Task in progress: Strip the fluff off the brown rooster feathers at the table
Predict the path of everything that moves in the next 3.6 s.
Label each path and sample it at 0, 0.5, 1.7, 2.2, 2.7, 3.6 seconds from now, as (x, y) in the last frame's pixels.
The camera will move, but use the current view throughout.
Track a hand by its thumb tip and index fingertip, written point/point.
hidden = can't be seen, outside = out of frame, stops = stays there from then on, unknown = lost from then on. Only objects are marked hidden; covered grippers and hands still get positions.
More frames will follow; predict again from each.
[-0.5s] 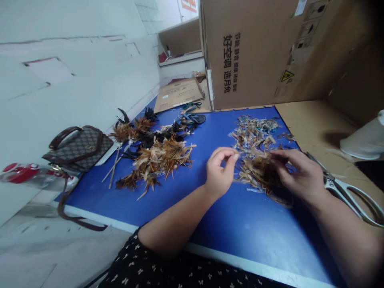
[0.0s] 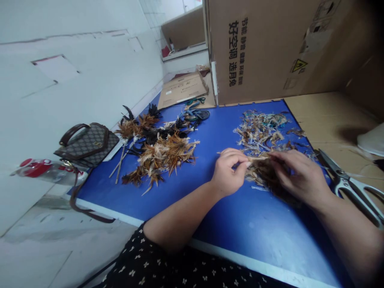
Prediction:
small bunch of brown feathers: (245, 159) (246, 160) (254, 164) (249, 164) (234, 151) (249, 161)
loose pile of brown feathers: (265, 174) (265, 174) (265, 174) (265, 174) (288, 155) (289, 154)
left hand: (250, 162)/(249, 166) (253, 162)/(251, 167) (265, 170)/(256, 172) (261, 164)/(250, 166) (239, 147)/(233, 152) (252, 162)/(251, 165)
right hand: (274, 164)/(269, 157) (274, 162)/(274, 162) (264, 169)/(260, 168) (269, 167)/(262, 166) (279, 162)/(275, 160) (266, 171)/(265, 171)

